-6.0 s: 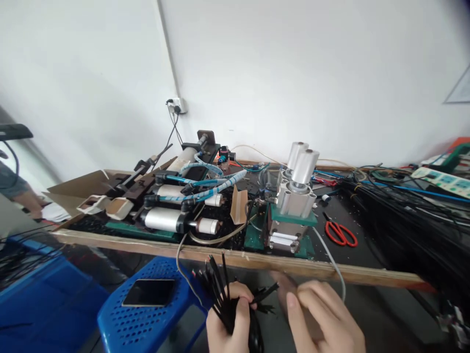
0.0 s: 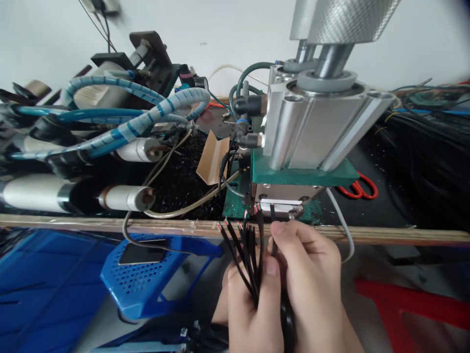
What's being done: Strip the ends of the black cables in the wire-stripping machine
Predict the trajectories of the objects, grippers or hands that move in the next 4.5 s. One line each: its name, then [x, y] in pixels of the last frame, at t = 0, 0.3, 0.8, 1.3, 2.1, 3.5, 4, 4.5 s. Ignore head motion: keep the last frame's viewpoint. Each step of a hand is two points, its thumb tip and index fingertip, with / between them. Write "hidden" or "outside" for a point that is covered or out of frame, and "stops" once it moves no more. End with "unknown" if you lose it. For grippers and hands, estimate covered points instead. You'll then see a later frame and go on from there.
bundle of black cables: [256, 292] [257, 289] [257, 289] [256, 288] [253, 287] [238, 321] [231, 333] [229, 337]
right hand: [271, 222]/[280, 261] [270, 218]/[277, 257] [269, 218]/[276, 255] [269, 217]/[275, 254] [269, 223]/[275, 260] [362, 351]/[354, 335] [309, 327]/outside [286, 310]/[283, 331]

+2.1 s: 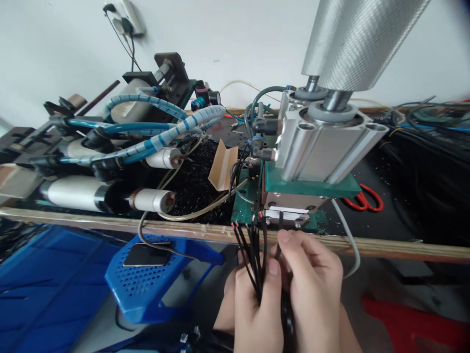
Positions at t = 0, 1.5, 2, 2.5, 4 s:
bundle of black cables: [261, 292] [246, 325] [241, 334] [239, 336] [265, 320]
left hand: [267, 262]/[262, 258] [274, 300]/[271, 299] [268, 295]/[268, 299] [270, 302]/[270, 307] [273, 271]/[280, 277]
right hand: [278, 229]/[283, 265] outside/[360, 338] [317, 329]/outside [295, 313]/[291, 334] [273, 246]/[274, 278]

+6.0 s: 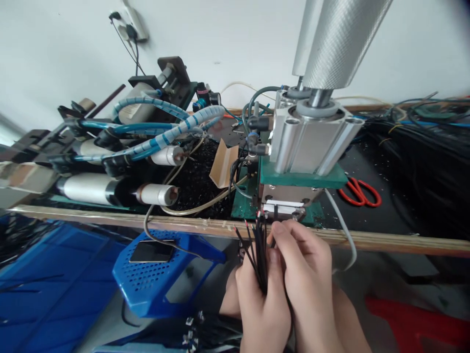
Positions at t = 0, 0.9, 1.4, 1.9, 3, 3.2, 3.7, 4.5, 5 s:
bundle of black cables: [263, 284] [258, 294] [260, 279] [262, 277] [248, 300] [242, 311] [237, 301] [254, 305] [254, 309]
left hand: [268, 251]/[266, 243] [260, 262]/[261, 259] [264, 248]/[265, 252] [267, 245]/[268, 248] [273, 270]/[271, 272] [271, 280]/[261, 253] [265, 269]/[268, 276] [284, 282]/[286, 279] [281, 287]/[281, 301]
right hand: [273, 221]/[273, 251] [273, 235]/[281, 274] [274, 220]/[281, 252] [275, 215]/[280, 247] [273, 254]/[275, 282] [271, 268]/[274, 298] [268, 282]/[288, 313] [273, 261]/[272, 281] [358, 186]/[366, 197]

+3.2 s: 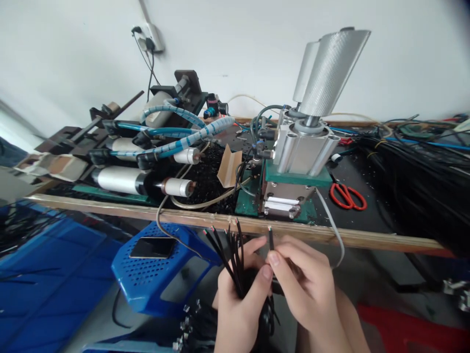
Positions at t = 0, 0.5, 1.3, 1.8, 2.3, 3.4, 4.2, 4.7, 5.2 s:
bundle of black cables: [245, 288] [239, 283] [254, 286] [254, 291] [257, 293] [258, 301] [254, 304] [251, 305] [249, 305]
red-handled scissors: [344, 193] [344, 193] [344, 193] [341, 192] hidden [300, 274] [325, 315] [321, 317] [321, 322]
left hand: [270, 263]/[261, 243] [264, 256]/[267, 264] [281, 267]/[282, 267] [278, 271]/[277, 285] [279, 279]/[277, 296] [282, 285]/[279, 319] [283, 292]/[271, 328] [285, 297]/[268, 330] [284, 298]/[270, 337]
right hand: [270, 253]/[272, 278] [267, 267]/[283, 293] [272, 249]/[270, 266] [347, 191]/[355, 201] unknown

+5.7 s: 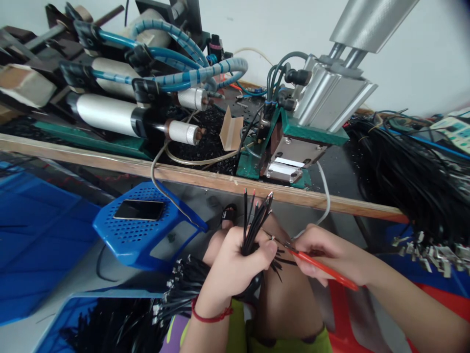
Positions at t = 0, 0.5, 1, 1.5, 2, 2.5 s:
red-handled scissors: [307, 257] [307, 257] [307, 257] [306, 257] [306, 260] [386, 200]
right hand: [295, 268]/[317, 275] [295, 267]/[317, 277] [298, 268]/[318, 277] [295, 268]/[318, 275] [294, 273]/[318, 275] [362, 191]/[369, 205]

